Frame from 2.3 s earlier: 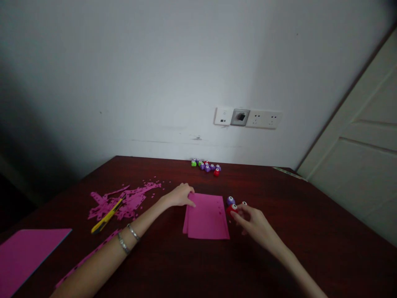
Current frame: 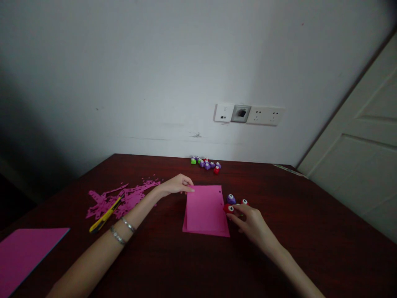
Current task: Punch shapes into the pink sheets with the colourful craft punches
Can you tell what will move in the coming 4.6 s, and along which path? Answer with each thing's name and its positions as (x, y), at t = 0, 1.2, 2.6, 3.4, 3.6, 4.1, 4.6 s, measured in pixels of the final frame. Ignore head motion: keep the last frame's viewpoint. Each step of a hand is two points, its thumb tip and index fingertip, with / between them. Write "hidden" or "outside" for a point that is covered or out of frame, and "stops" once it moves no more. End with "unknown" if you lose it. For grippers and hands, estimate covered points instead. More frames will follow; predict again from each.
red craft punch: (229, 209) (226, 214) (224, 220) stops
left hand: (196, 192)/(194, 191) (196, 193)/(195, 192) (205, 233)/(216, 201) (206, 238)/(214, 204) stops
right hand: (229, 213)/(226, 210) (229, 218)/(222, 212) (229, 225)/(224, 221) stops

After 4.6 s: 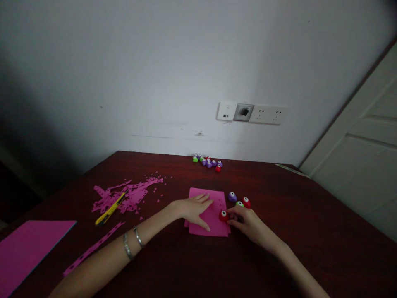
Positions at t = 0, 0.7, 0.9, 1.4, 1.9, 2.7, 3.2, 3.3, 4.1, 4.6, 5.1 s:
left hand: (210, 234)/(213, 200) (219, 202)/(213, 212) (222, 204)/(215, 215) (231, 209)/(219, 218) (231, 214)/(217, 221) (231, 213)/(218, 224) (232, 215)/(217, 223) (232, 215)/(217, 223) (232, 217)/(216, 222) (222, 217)/(219, 205) (214, 228)/(218, 207)
right hand: (228, 220)/(224, 216) (223, 209)/(230, 214) (223, 208)/(231, 214) (221, 211)/(226, 219) (222, 214)/(224, 217) (223, 216)/(227, 215) (222, 215)/(225, 215) (223, 215)/(226, 215) (221, 216)/(225, 216) (219, 213)/(228, 213) (224, 219)/(226, 216)

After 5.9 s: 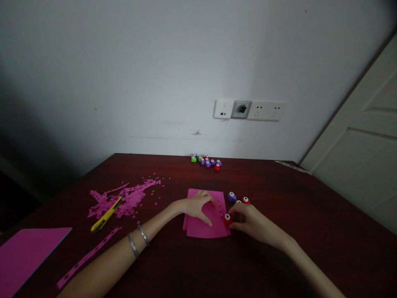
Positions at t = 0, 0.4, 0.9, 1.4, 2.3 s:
red craft punch: (228, 219) (250, 214) (247, 215) stops
left hand: (213, 228)/(216, 208) (213, 230)/(216, 209) (212, 230)/(215, 209) (212, 229)/(215, 208) (204, 181)/(204, 179)
right hand: (230, 224)/(228, 219) (253, 218)/(251, 215) (249, 220)/(250, 217) (252, 203)/(262, 211) (255, 199)/(258, 207)

